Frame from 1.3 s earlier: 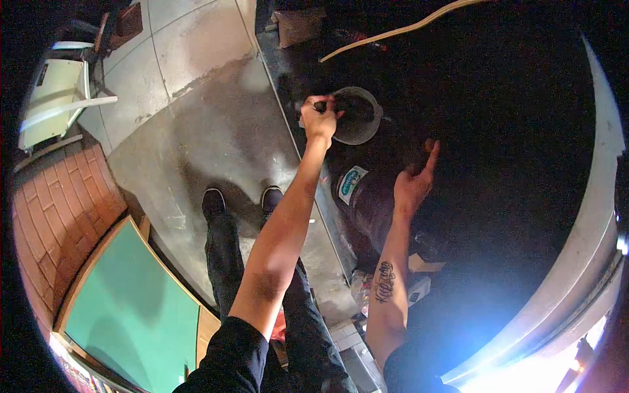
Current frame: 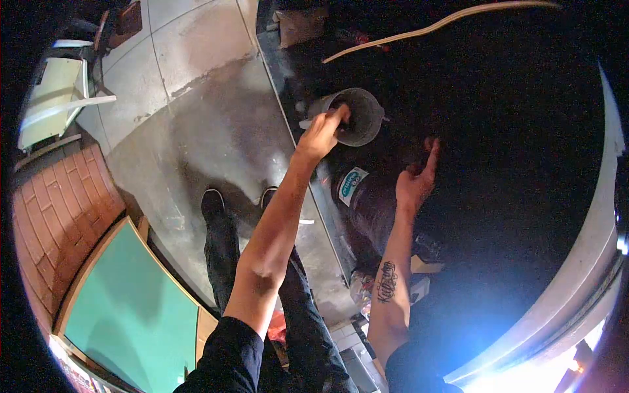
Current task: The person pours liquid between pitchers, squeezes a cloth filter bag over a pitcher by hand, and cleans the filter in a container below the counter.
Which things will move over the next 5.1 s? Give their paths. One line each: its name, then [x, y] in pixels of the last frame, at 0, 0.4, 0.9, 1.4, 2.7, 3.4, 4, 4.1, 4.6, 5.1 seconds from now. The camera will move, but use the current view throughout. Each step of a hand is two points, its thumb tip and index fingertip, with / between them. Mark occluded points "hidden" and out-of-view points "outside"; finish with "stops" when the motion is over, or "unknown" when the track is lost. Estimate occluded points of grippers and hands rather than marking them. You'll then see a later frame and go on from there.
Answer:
black gooseneck kettle: [411, 154] [413, 151] [412, 154] [414, 152] [403, 160] [404, 167] [404, 174] [396, 196] [371, 288] outside
left hand: [332, 125]/[343, 103] [340, 129]/[349, 119] [340, 130]/[349, 121] [352, 134]/[360, 128] [322, 126]/[330, 119] [334, 131]/[346, 115] [334, 121]/[340, 114] [340, 114]/[343, 107] [372, 89]/[358, 74] [403, 124]/[397, 96]
right hand: [416, 165]/[440, 139] [415, 162]/[440, 135] [414, 167]/[439, 139] [417, 166]/[441, 137] [402, 168]/[428, 152] [404, 173]/[432, 158] [402, 196]/[434, 184] [395, 212]/[427, 200] [370, 324]/[411, 304] outside

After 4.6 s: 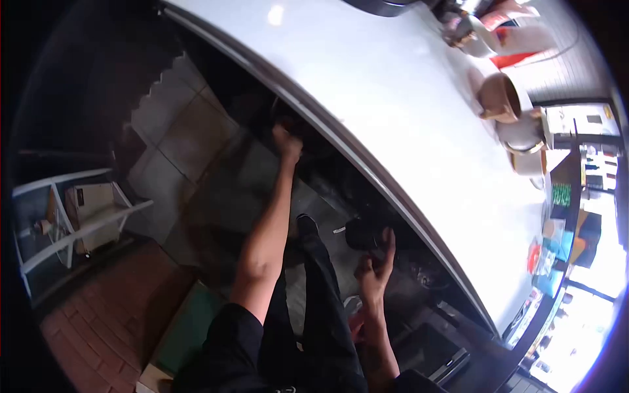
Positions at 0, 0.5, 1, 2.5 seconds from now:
black gooseneck kettle: [366, 234] [440, 343] [511, 315] [507, 281]
left hand: [302, 119]/[291, 116] [321, 128]/[311, 116] [310, 161]/[302, 148] [326, 155]/[331, 141]
right hand: [370, 255]/[393, 230] [447, 363]/[469, 338] [510, 331]/[527, 320] [346, 151]/[333, 154]

